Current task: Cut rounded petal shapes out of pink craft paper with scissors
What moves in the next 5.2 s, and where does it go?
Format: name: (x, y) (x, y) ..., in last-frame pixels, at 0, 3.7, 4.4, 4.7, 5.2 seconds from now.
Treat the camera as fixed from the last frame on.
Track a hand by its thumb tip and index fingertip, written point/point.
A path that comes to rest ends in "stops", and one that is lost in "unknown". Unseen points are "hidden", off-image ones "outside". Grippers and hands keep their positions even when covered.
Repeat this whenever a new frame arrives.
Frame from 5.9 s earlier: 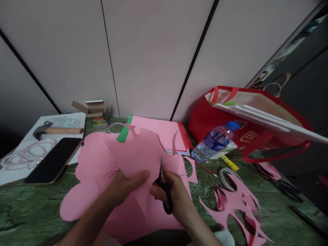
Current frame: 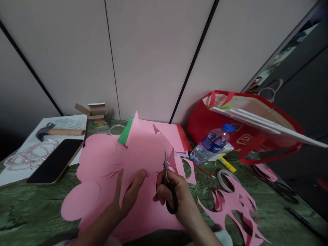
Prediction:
pink craft paper sheet: (146, 153) (142, 155) (141, 157) stops
left hand: (143, 170)/(144, 176) (145, 168)/(142, 175) (146, 175)/(141, 181) (147, 175)/(141, 184) (150, 173)/(145, 180)
right hand: (154, 188)/(158, 188) (151, 192)/(158, 193) (149, 193)/(155, 186) (149, 193)/(155, 186) (147, 202)/(154, 186)

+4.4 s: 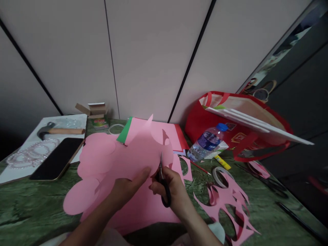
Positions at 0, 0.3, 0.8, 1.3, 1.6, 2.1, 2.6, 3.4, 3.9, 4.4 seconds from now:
left hand: (145, 171)/(140, 177) (145, 170)/(139, 179) (147, 169)/(143, 176) (147, 168)/(143, 176) (147, 168)/(144, 175) (146, 166)/(143, 172) (145, 166)/(143, 171) (142, 161)/(140, 166) (144, 162)/(139, 164) (142, 167)/(136, 171)
right hand: (147, 187)/(152, 180) (147, 187)/(152, 181) (145, 195)/(152, 180) (145, 193)/(153, 183) (146, 189)/(154, 183) (148, 184)/(154, 184) (149, 183)/(154, 185) (146, 186)/(151, 189) (146, 191)/(151, 193) (145, 188)/(147, 186)

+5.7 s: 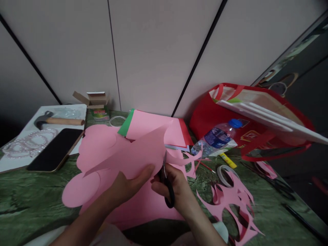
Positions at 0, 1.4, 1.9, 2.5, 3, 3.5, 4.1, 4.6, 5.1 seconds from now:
pink craft paper sheet: (141, 154) (141, 152) (140, 151) (138, 150) (138, 148) (135, 147) (139, 152) stops
left hand: (150, 164)/(148, 166) (149, 163)/(149, 167) (147, 162)/(147, 164) (145, 160)/(143, 161) (143, 158)/(145, 158) (146, 155)/(148, 162) (148, 163)/(151, 163) (148, 164)/(150, 166) (147, 163)/(149, 166)
right hand: (148, 187)/(156, 180) (150, 182)/(154, 180) (151, 181)/(156, 182) (151, 183)/(157, 185) (151, 183)/(157, 186) (148, 186)/(153, 189) (149, 187)/(154, 180) (149, 187)/(154, 181) (148, 188)/(154, 184)

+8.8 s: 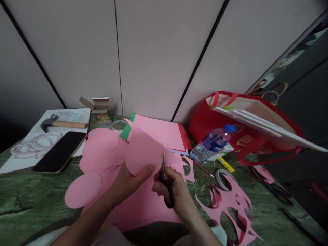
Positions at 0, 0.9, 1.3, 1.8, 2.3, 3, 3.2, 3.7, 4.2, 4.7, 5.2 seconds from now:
left hand: (152, 164)/(153, 165) (149, 163)/(150, 163) (149, 162)/(149, 164) (147, 160)/(146, 169) (150, 166)/(151, 170) (150, 168)/(148, 176) (152, 168)/(150, 179) (151, 170)/(155, 173) (152, 169)/(156, 169) (151, 169)/(154, 170) (149, 169)/(145, 175)
right hand: (149, 185)/(154, 181) (151, 182)/(157, 185) (152, 183)/(157, 185) (152, 185)/(157, 187) (146, 188)/(150, 184) (149, 190)/(150, 186) (149, 189)/(150, 184) (148, 188)/(155, 185) stops

